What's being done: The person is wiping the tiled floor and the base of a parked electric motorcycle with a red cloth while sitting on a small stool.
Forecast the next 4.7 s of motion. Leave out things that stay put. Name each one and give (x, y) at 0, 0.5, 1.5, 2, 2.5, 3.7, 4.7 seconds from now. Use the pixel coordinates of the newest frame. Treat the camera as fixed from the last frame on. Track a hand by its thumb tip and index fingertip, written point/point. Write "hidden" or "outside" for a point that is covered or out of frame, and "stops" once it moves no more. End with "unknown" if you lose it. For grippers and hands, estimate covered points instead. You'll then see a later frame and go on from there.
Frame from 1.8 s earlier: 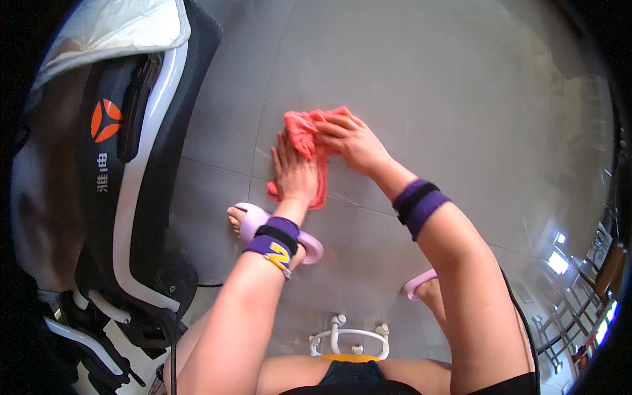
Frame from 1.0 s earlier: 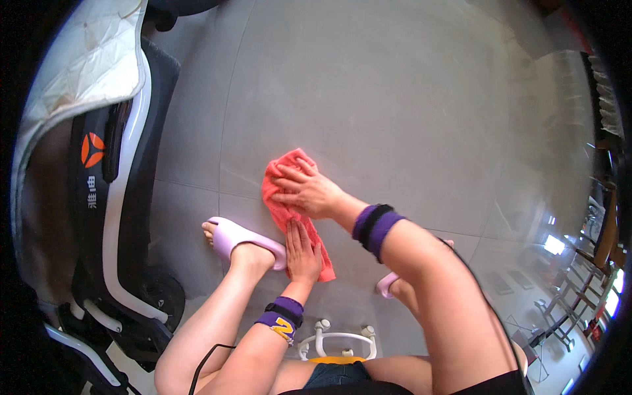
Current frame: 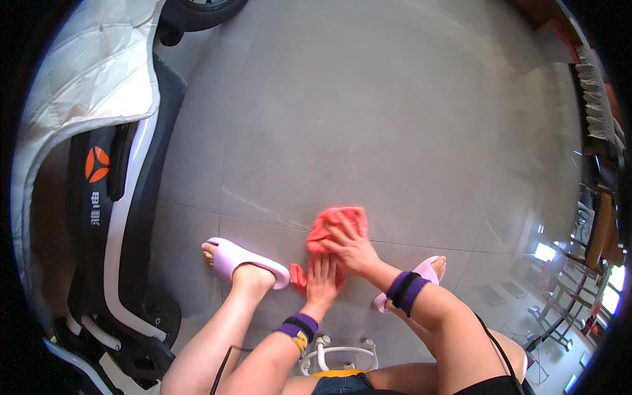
red cloth: (328, 242) (287, 125) (339, 279) (323, 295) (339, 314) (304, 264) (238, 239)
left hand: (341, 280)/(327, 258) (308, 157)/(299, 127) (334, 307)/(333, 282) (325, 303)/(325, 293) (312, 313)/(316, 307) (287, 261)/(288, 247) (245, 236)/(225, 228)
right hand: (327, 261)/(314, 246) (300, 109)/(299, 83) (341, 289)/(350, 273) (338, 300)/(339, 289) (357, 317)/(367, 292) (332, 283)/(340, 263) (270, 257)/(259, 238)

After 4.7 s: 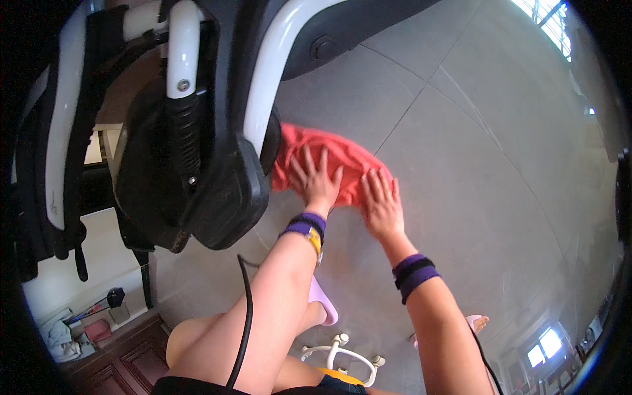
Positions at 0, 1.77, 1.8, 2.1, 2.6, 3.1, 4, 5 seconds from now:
red cloth: (334, 166) (376, 292) (373, 292) (338, 296) (384, 336) (397, 276) (521, 222) (487, 216)
left hand: (340, 169)/(323, 148) (361, 319)/(377, 305) (357, 320)/(373, 306) (328, 325)/(338, 311) (364, 328)/(380, 312) (367, 285)/(379, 271) (499, 241)/(515, 220) (474, 226)/(491, 206)
right hand: (363, 205)/(365, 175) (369, 320)/(388, 313) (363, 322)/(383, 315) (333, 326)/(347, 314) (353, 340)/(377, 333) (373, 296)/(390, 286) (512, 234)/(524, 224) (488, 222)/(501, 204)

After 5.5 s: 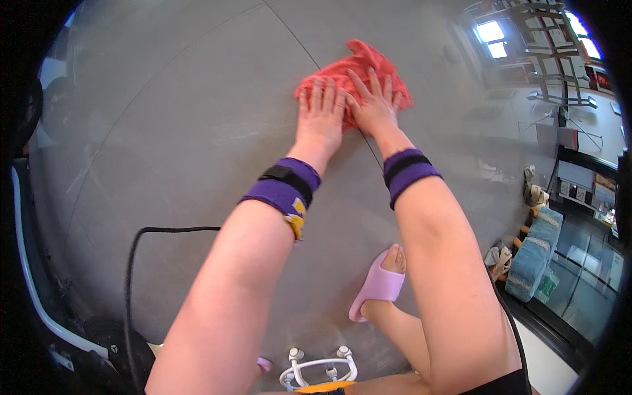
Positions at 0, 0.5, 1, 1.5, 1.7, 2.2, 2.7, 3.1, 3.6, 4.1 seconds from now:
red cloth: (354, 87) (305, 244) (268, 284) (237, 270) (264, 308) (289, 348) (273, 379) (275, 359) (272, 316) (161, 284)
left hand: (337, 122)/(344, 92) (266, 281)/(275, 261) (251, 287)/(251, 272) (232, 294)/(221, 273) (259, 324)/(253, 309) (282, 350)/(283, 344) (252, 382)/(256, 375) (271, 370)/(273, 365) (294, 328)/(286, 310) (171, 283)/(148, 273)
right hand: (349, 103)/(356, 78) (280, 273)/(294, 250) (271, 279)/(263, 265) (237, 295)/(227, 274) (264, 327)/(258, 311) (294, 347)/(286, 339) (277, 381)/(267, 370) (281, 353)/(281, 333) (268, 343)/(276, 331) (183, 309)/(169, 291)

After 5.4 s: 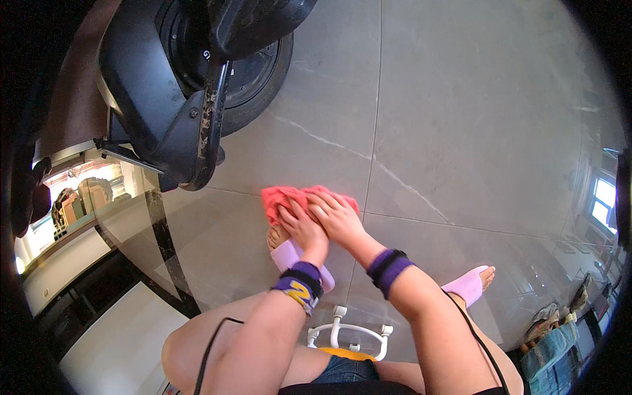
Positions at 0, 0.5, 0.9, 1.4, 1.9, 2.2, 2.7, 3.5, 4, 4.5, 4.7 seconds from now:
red cloth: (308, 203) (355, 189) (361, 112) (388, 243) (436, 133) (490, 196) (395, 282) (382, 267) (393, 284) (420, 232) (420, 204)
left hand: (317, 213)/(295, 201) (336, 205)/(324, 198) (369, 129)/(353, 114) (368, 270)/(370, 250) (433, 140)/(435, 114) (467, 204)/(485, 196) (376, 282)/(395, 274) (361, 278)/(375, 263) (385, 283)/(392, 277) (423, 245)/(434, 224) (422, 196)/(424, 168)
right hand: (323, 224)/(320, 211) (346, 205)/(337, 197) (381, 107)/(370, 100) (391, 265)/(383, 258) (464, 127)/(459, 117) (487, 219)/(491, 209) (394, 291)/(396, 286) (383, 283)/(382, 269) (405, 286)/(407, 274) (400, 243)/(431, 237) (399, 204)/(426, 188)

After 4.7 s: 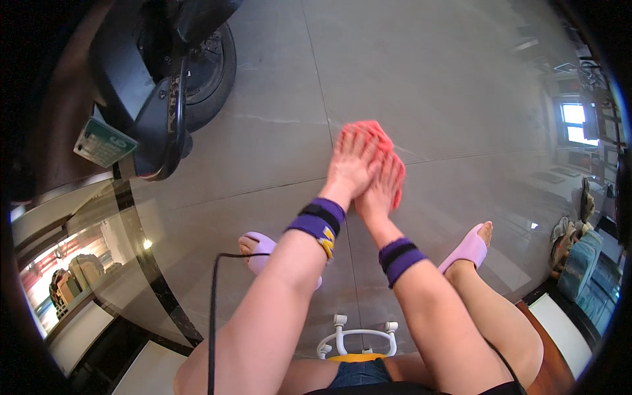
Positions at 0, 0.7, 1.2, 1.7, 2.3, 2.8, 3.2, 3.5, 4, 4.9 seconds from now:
red cloth: (375, 158) (372, 231) (391, 117) (440, 194) (390, 205) (484, 167) (391, 241) (353, 278) (353, 300) (350, 279)
left hand: (373, 149)/(366, 124) (367, 263)/(349, 247) (394, 122)/(390, 100) (411, 209)/(429, 201) (378, 221)/(385, 195) (456, 188)/(468, 179) (350, 263)/(368, 257) (333, 298)/(337, 292) (343, 308)/(337, 289) (323, 283)/(316, 277)
right hand: (355, 166)/(374, 140) (376, 249)/(361, 245) (411, 107)/(400, 98) (432, 220)/(435, 202) (388, 205)/(385, 189) (476, 178)/(488, 162) (379, 258)/(393, 241) (346, 295)/(350, 280) (355, 301)/(355, 294) (400, 256)/(393, 243)

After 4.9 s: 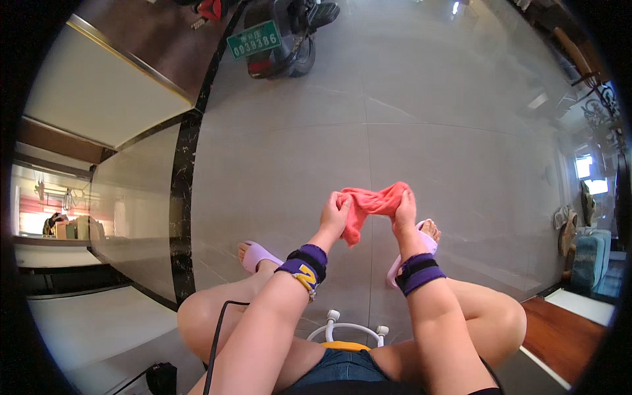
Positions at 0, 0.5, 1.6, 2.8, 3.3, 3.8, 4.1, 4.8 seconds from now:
red cloth: (369, 202) (361, 194) (227, 151) (225, 213) (301, 189) (273, 181) (335, 241) (268, 188)
left hand: (348, 196)/(342, 194) (361, 218)/(360, 196) (223, 164)/(218, 153) (235, 244)/(227, 231) (288, 196)/(296, 179) (275, 202)/(264, 192) (350, 268)/(331, 249) (288, 196)/(271, 184)
right hand: (411, 184)/(405, 178) (370, 208)/(377, 188) (227, 166)/(229, 148) (237, 222)/(227, 213) (324, 195)/(318, 179) (285, 201)/(278, 189) (356, 244)/(342, 237) (285, 171)/(276, 164)

